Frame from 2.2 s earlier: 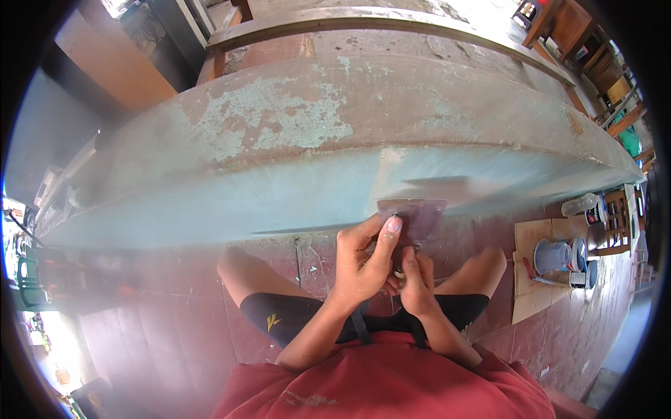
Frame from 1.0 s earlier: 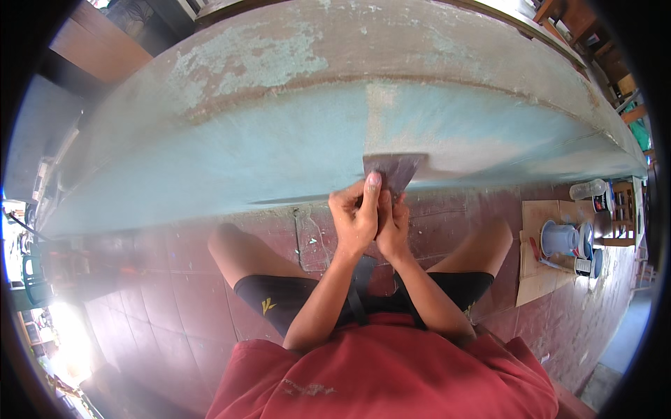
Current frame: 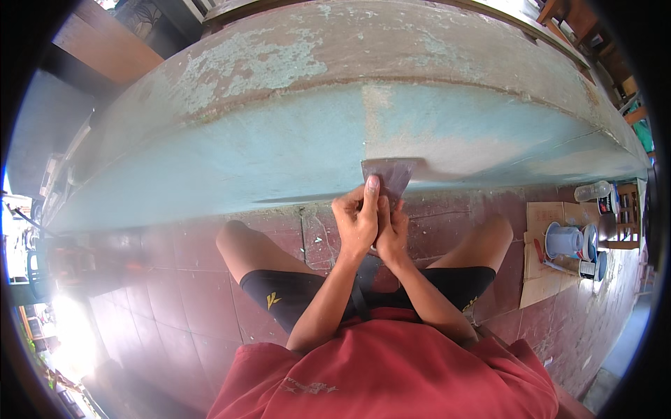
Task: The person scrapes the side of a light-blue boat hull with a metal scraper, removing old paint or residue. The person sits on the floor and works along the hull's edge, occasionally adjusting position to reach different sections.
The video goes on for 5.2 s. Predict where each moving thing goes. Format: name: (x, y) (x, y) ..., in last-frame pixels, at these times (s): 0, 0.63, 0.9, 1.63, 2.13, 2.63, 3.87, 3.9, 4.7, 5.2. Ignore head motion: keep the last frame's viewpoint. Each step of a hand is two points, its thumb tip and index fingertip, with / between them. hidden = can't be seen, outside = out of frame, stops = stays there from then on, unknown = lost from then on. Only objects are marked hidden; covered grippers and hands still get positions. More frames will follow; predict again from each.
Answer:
wide metal paint scraper: (389, 179) (398, 156) (392, 178) (398, 167) (397, 172) (367, 150) (390, 172) (390, 163) (395, 167) (397, 171)
left hand: (372, 175)/(374, 206) (374, 148)/(379, 191) (373, 175)/(377, 209) (378, 158)/(381, 196) (372, 162)/(375, 203) (352, 139)/(375, 182) (370, 179)/(374, 210) (370, 172)/(374, 206) (373, 170)/(376, 204) (376, 171)/(381, 207)
right hand: (384, 195)/(370, 209) (389, 176)/(370, 201) (384, 197)/(371, 217) (389, 185)/(371, 205) (386, 196)/(364, 215) (366, 177)/(346, 192) (382, 204)/(372, 219) (383, 201)/(372, 216) (388, 195)/(375, 210) (393, 199)/(377, 211)

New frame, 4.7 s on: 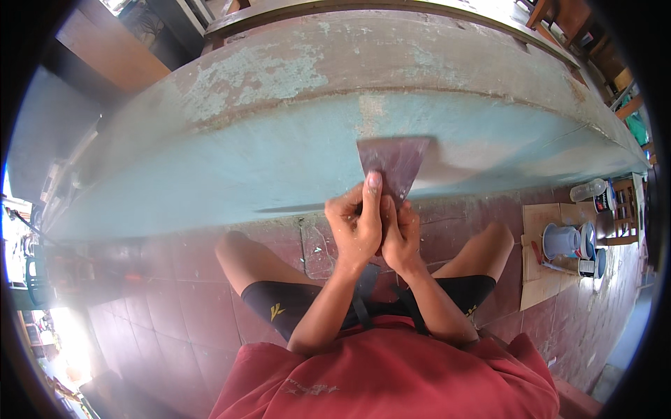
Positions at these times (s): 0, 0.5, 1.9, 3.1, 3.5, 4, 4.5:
wide metal paint scraper: (393, 173) (395, 176) (401, 143) (398, 145) (393, 142) (397, 157) (400, 162)
left hand: (372, 175)/(375, 208) (375, 176)/(380, 211) (377, 153)/(382, 193) (372, 151)/(382, 193) (367, 150)/(375, 196) (372, 157)/(380, 201) (375, 155)/(383, 199)
right hand: (387, 200)/(374, 215) (391, 203)/(376, 215) (389, 186)/(374, 205) (390, 186)/(374, 203) (387, 185)/(364, 204) (391, 193)/(365, 210) (393, 190)/(373, 212)

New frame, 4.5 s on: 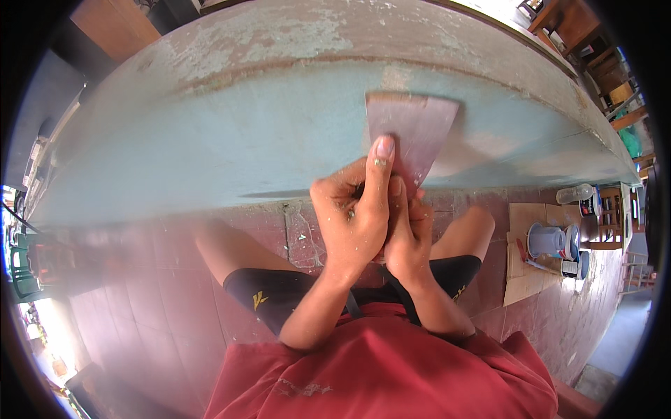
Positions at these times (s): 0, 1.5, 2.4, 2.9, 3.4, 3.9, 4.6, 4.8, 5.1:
wide metal paint scraper: (407, 145) (407, 134) (416, 128) (410, 141) (414, 116) (418, 146) (405, 135) (408, 125) (397, 160)
left hand: (384, 134)/(387, 183) (379, 134)/(382, 186) (390, 128)/(396, 178) (388, 134)/(395, 185) (387, 115)/(392, 173) (392, 138)/(397, 192) (381, 131)/(384, 181) (383, 120)/(386, 171) (376, 156)/(379, 198)
right hand: (397, 174)/(373, 197) (390, 181)/(367, 203) (400, 184)/(373, 177) (399, 185)/(370, 179) (404, 168)/(373, 188) (402, 187)/(373, 197) (392, 176)/(367, 183) (393, 171)/(365, 175) (384, 193)/(365, 203)

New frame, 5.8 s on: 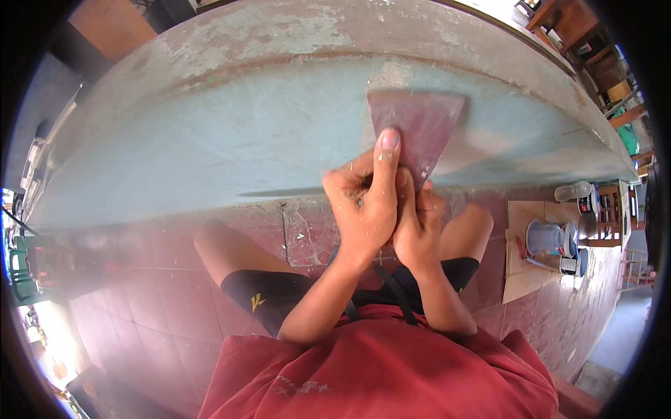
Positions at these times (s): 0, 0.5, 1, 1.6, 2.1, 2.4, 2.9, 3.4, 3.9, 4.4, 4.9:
wide metal paint scraper: (412, 139) (405, 155) (407, 152) (417, 155) (401, 158) (388, 172) (388, 168) (391, 155) (391, 154) (389, 165) (390, 150)
left hand: (386, 137)/(393, 185) (386, 151)/(396, 194) (383, 153)/(398, 201) (391, 154)/(406, 204) (380, 161)/(391, 199) (373, 175)/(389, 200) (371, 166)/(375, 198) (372, 154)/(376, 193) (372, 152)/(376, 189) (374, 160)/(375, 197) (371, 145)/(377, 189)
right hand: (401, 180)/(385, 198) (397, 190)/(390, 196) (410, 193)/(404, 183) (417, 195)/(413, 189) (396, 194)/(383, 206) (384, 200)/(367, 218) (378, 186)/(363, 199) (379, 182)/(360, 191) (379, 181)/(363, 193) (379, 187)/(361, 197) (380, 177)/(363, 195)

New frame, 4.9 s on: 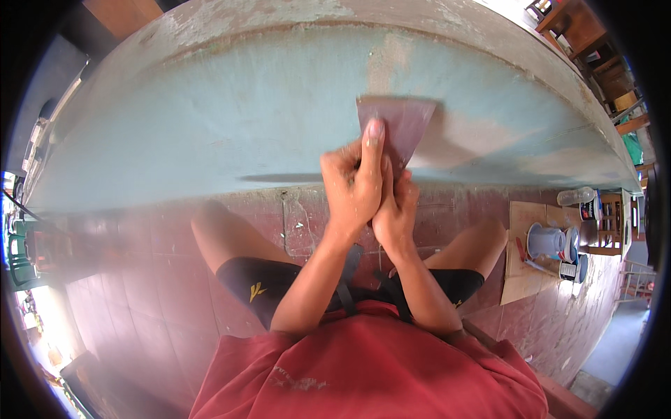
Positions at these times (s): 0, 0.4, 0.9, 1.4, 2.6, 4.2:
wide metal paint scraper: (393, 133) (398, 129) (396, 142) (391, 133) (418, 136) (399, 139)
left hand: (374, 125)/(378, 171) (378, 121)/(379, 167) (377, 135)/(379, 183) (372, 125)/(379, 174) (400, 129)/(405, 172) (376, 137)/(383, 180)
right hand: (382, 160)/(364, 179) (385, 159)/(361, 169) (384, 173)/(365, 193) (378, 171)/(360, 194) (403, 176)/(384, 177) (387, 185)/(373, 196)

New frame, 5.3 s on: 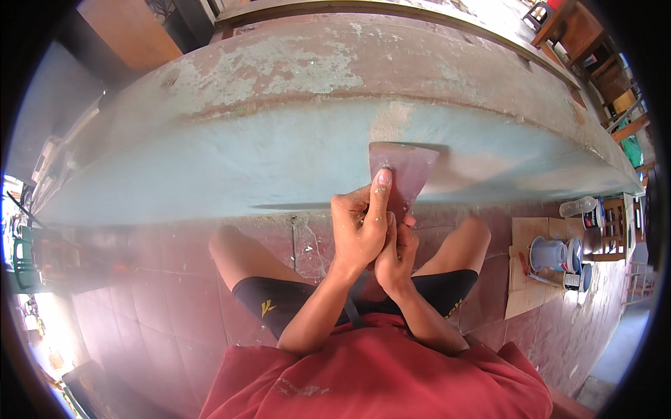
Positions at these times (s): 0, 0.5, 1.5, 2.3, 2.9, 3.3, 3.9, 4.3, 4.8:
wide metal paint scraper: (399, 178) (420, 139) (416, 153) (408, 154) (407, 159) (411, 151) (410, 137) (397, 157) (396, 159)
left hand: (383, 167)/(386, 211) (395, 134)/(404, 194) (394, 143)/(399, 198) (386, 147)/(390, 199) (389, 144)/(395, 195) (391, 143)/(391, 195) (389, 135)/(389, 185) (377, 151)/(376, 194) (376, 154)/(380, 200)
right hand: (391, 216)/(374, 221) (402, 202)/(381, 210) (398, 205)/(379, 209) (390, 207)/(376, 215) (393, 205)/(376, 201) (393, 204)/(376, 199) (389, 188)/(372, 199) (379, 197)/(368, 203) (379, 201)/(368, 210)

